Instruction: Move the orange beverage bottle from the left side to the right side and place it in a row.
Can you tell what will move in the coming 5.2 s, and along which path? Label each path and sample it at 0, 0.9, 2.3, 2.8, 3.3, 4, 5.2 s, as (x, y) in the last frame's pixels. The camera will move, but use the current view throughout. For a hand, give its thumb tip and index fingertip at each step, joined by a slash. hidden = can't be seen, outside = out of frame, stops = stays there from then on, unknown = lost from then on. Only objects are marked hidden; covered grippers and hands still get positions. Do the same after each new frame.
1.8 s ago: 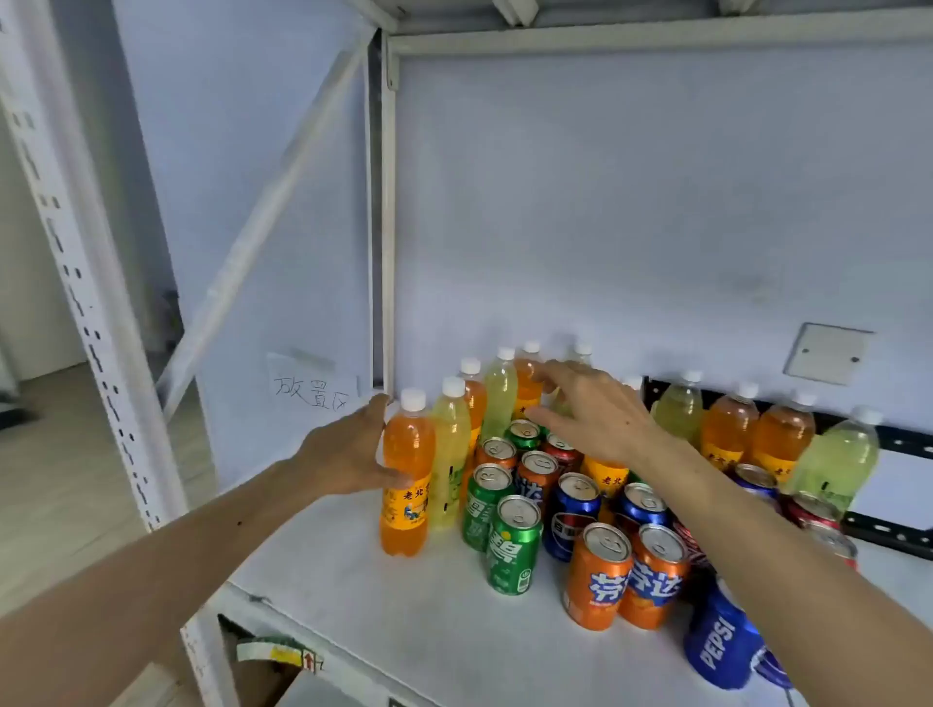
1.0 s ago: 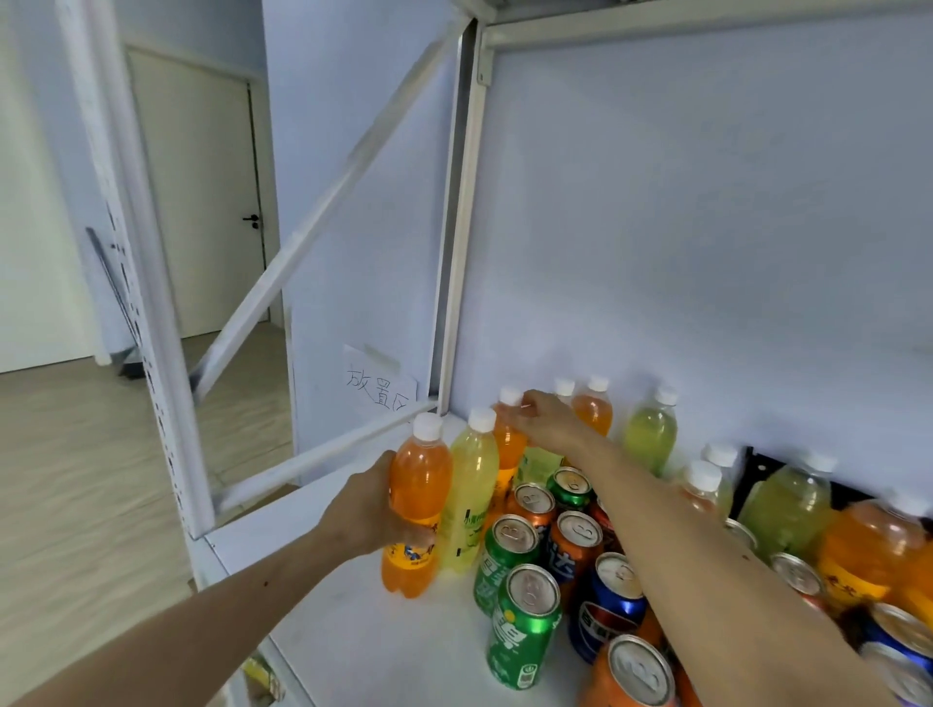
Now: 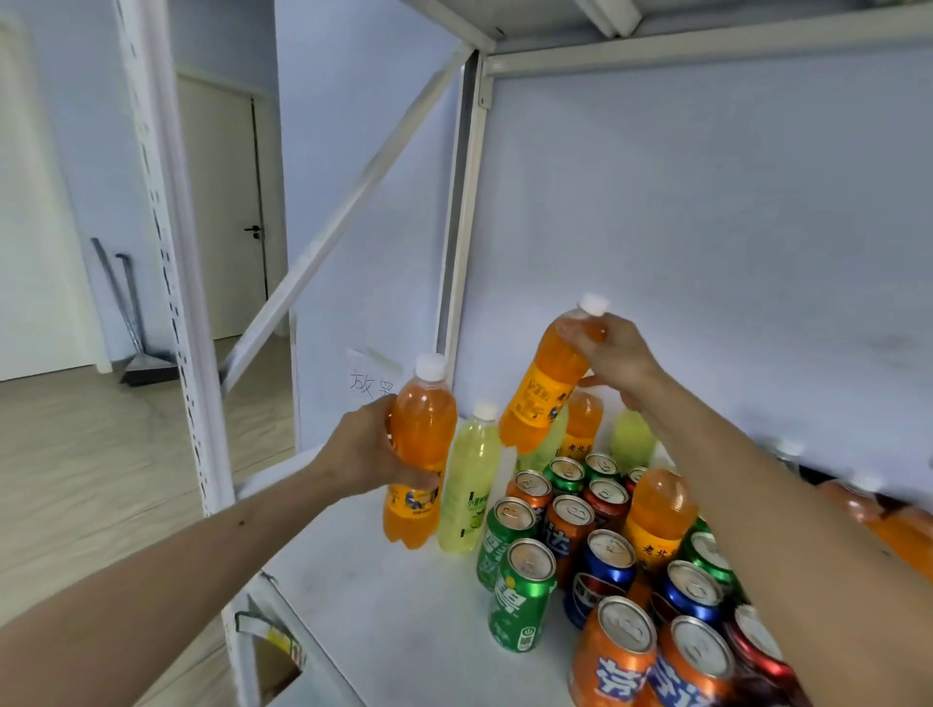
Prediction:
orange soda bottle: (418, 455) outside hidden hidden hidden hidden hidden
orange soda bottle: (551, 376) outside hidden hidden hidden hidden hidden
orange soda bottle: (853, 499) (853, 499) (853, 499) (853, 499) (853, 499) (853, 499) (830, 533)
left hand: (441, 482)/(418, 412) outside unknown

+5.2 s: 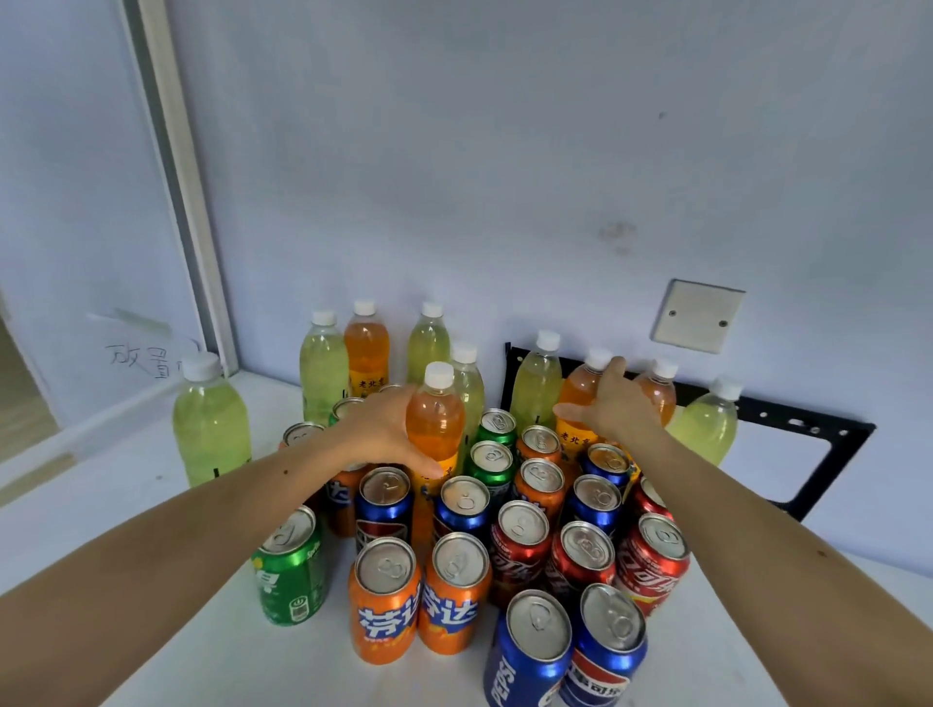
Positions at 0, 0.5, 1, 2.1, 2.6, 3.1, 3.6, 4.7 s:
orange soda bottle: (434, 434) (437, 419) (476, 370) outside outside outside outside outside
orange soda bottle: (580, 408) (581, 389) (654, 357) outside outside outside outside outside
left hand: (445, 475)/(441, 400) (453, 458)/(441, 384) (503, 401)/(486, 316) outside outside outside outside (759, 548)/(724, 478)
right hand: (557, 405)/(616, 363) (563, 373)/(606, 349) (634, 320)/(676, 295) outside outside outside outside outside

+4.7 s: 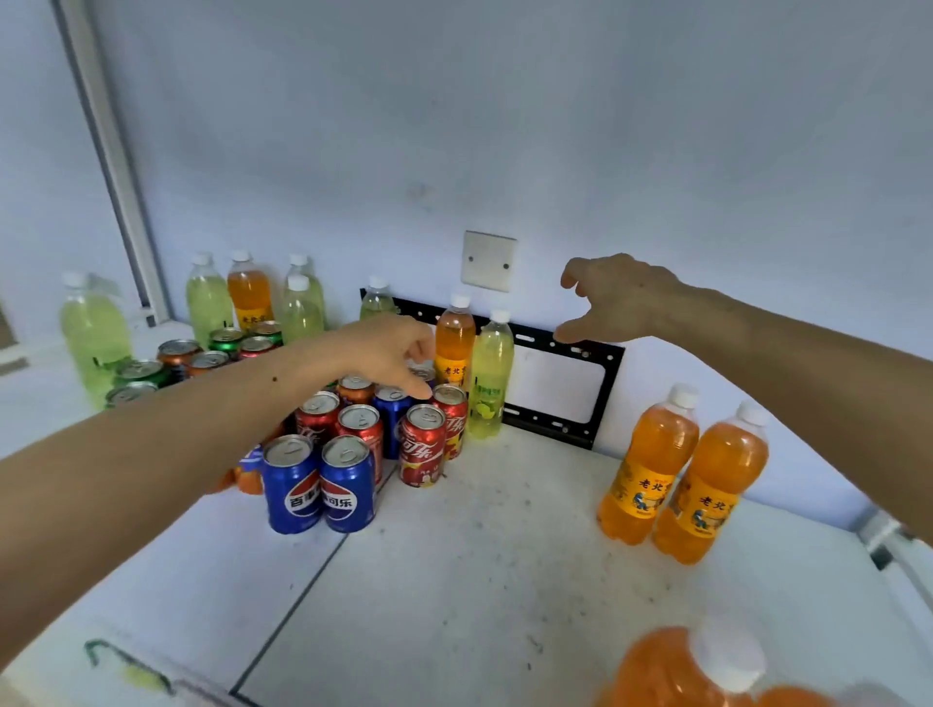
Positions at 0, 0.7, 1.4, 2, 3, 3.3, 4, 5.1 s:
orange soda bottle: (453, 347) (453, 347) (440, 343) (414, 298) (391, 271) (386, 249) (448, 260) (757, 514)
orange soda bottle: (249, 294) (249, 294) (249, 294) (249, 294) (240, 270) (227, 216) (311, 237) (662, 503)
left hand: (429, 394)/(432, 356) (329, 336)/(342, 306) (315, 304)/(325, 279) (251, 274)/(246, 231) (248, 264)/(240, 233) (239, 200)/(234, 165) (325, 216)/(331, 153) (698, 498)/(693, 422)
right hand: (554, 331)/(564, 279) (414, 310)/(456, 287) (424, 316)/(448, 305) (390, 267)/(426, 259) (364, 236)/(391, 233) (361, 209)/(392, 206) (418, 201)/(459, 194) (767, 470)/(798, 448)

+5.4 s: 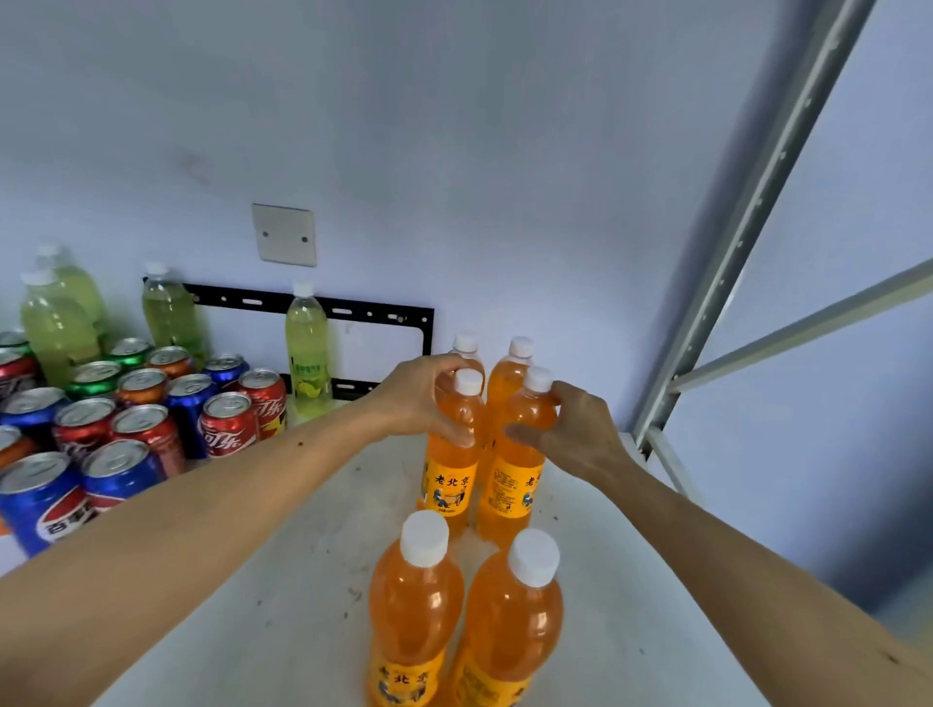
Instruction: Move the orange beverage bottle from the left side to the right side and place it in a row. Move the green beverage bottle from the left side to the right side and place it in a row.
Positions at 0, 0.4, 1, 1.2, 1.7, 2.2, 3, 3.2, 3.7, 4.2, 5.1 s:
green soda bottle: (58, 332) (58, 332) (58, 332) (58, 332) (58, 332) (58, 332) (58, 332) (51, 333) (52, 333) outside (49, 314)
green soda bottle: (172, 312) (172, 312) (172, 312) (172, 312) (172, 312) (172, 312) (172, 312) (170, 309) (174, 308) (146, 243) (227, 263)
left hand: (474, 443)/(480, 369) (470, 470)/(473, 394) (467, 474)/(465, 392) (453, 471)/(459, 398) (301, 386)/(317, 330) (2, 372)/(30, 309) (18, 343)/(20, 280) (49, 351)/(49, 292) (67, 343)/(69, 295) (17, 265)/(20, 211) (108, 351)/(164, 261)
right hand: (506, 424)/(533, 403) (496, 425)/(524, 393) (488, 436)/(529, 396) (494, 413)/(539, 375) (439, 320)/(454, 286) (183, 302)/(221, 265) (131, 299)/(170, 277) (129, 305)/(183, 283) (133, 306)/(182, 280) (106, 219)/(167, 189) (207, 216)/(320, 155)

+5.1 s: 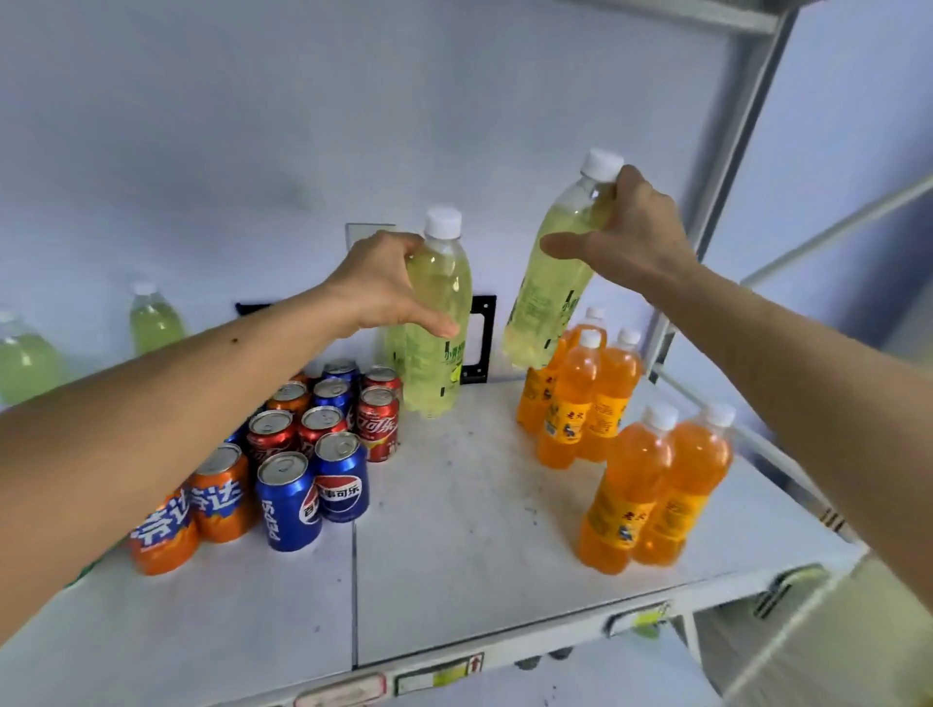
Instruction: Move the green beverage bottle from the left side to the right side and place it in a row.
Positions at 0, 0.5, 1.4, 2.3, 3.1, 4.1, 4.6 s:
green soda bottle: (434, 313) (686, 253) (680, 331) (647, 362) stops
green soda bottle: (560, 262) (798, 248) (705, 347) (676, 368) stops
left hand: (458, 336)/(445, 272) (718, 276)/(687, 215) (702, 333)/(682, 291) (656, 353)/(650, 310) (656, 292)/(641, 266) (168, 365)/(140, 319) (8, 344)/outside
right hand: (542, 234)/(594, 189) (810, 218)/(864, 171) (709, 327)/(730, 305) (681, 350)/(697, 326) (682, 272)/(696, 252) (328, 325)/(339, 293) (178, 324)/(194, 285)

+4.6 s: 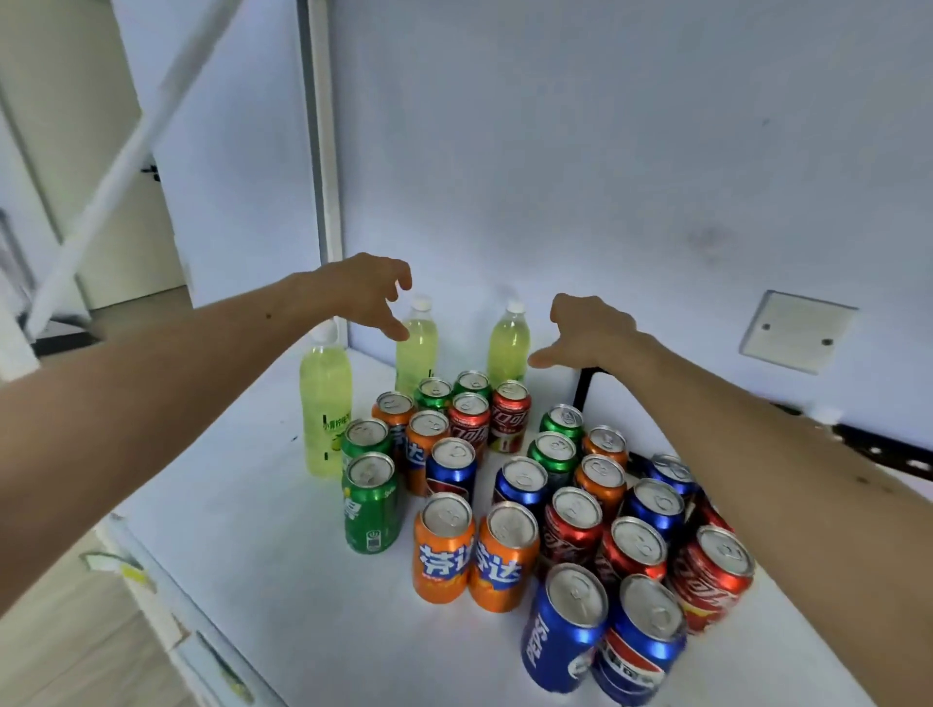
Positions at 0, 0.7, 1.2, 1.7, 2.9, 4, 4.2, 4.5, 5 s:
green soda bottle: (415, 350) (415, 350) (416, 359) (429, 260) outside outside outside outside outside
green soda bottle: (507, 347) (502, 343) (505, 344) (534, 272) hidden outside outside outside outside
left hand: (409, 339)/(408, 290) (393, 355)/(409, 321) (414, 363)/(425, 334) (425, 271)/(431, 235) unknown
right hand: (528, 362)/(556, 323) (471, 342)/(514, 326) (478, 336)/(519, 328) (514, 255)/(562, 232) unknown

